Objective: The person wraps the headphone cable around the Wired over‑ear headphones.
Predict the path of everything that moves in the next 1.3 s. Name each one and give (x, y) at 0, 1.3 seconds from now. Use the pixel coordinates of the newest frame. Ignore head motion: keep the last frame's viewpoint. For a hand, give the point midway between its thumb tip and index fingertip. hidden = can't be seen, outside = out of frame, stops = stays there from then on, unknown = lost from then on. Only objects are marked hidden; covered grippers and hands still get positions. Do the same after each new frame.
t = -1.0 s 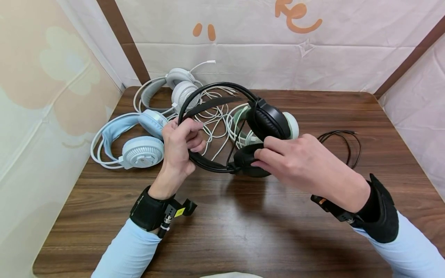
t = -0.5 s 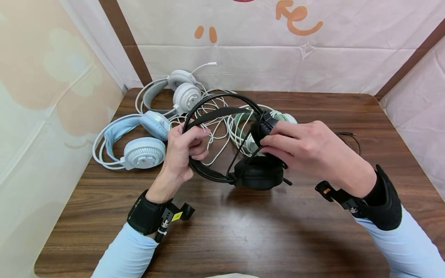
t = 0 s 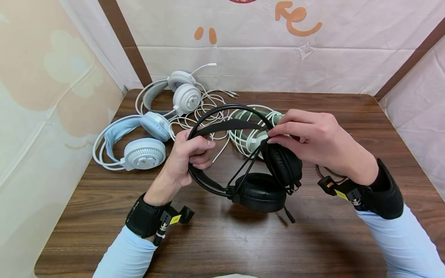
left hand: (194, 149) (185, 155)
right hand: (261, 140) (298, 110)

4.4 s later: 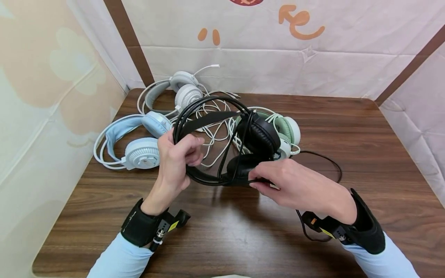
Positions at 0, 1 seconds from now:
right hand: (243, 185) (256, 119)

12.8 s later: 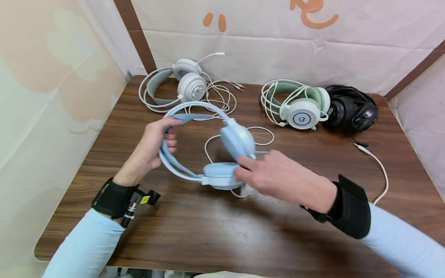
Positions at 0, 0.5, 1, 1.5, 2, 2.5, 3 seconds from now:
light blue over-ear headphones with cable: (209, 147) (219, 143) (193, 77) (206, 90) (229, 121) (234, 141) (232, 150)
left hand: (166, 129) (162, 126) (144, 104) (156, 101) (184, 112) (192, 124) (180, 123)
right hand: (237, 176) (257, 108) (227, 148) (233, 147) (260, 143) (268, 126) (290, 95)

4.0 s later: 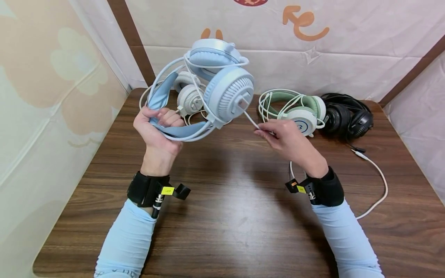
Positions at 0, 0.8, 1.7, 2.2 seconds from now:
light blue over-ear headphones with cable: (202, 90) (197, 99) (231, 143) (226, 158)
left hand: (149, 117) (151, 118) (185, 133) (172, 141)
right hand: (247, 133) (220, 167) (260, 134) (273, 108)

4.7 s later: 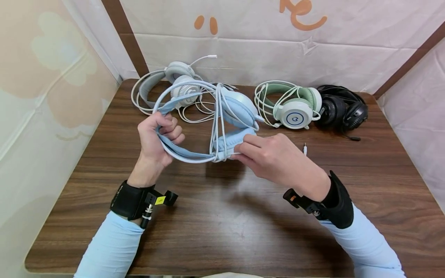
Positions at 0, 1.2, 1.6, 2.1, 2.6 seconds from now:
light blue over-ear headphones with cable: (207, 122) (219, 148) (220, 150) (222, 157) (220, 159)
left hand: (157, 126) (168, 142) (168, 145) (167, 151) (162, 155)
right hand: (227, 157) (241, 144) (248, 132) (255, 119) (269, 104)

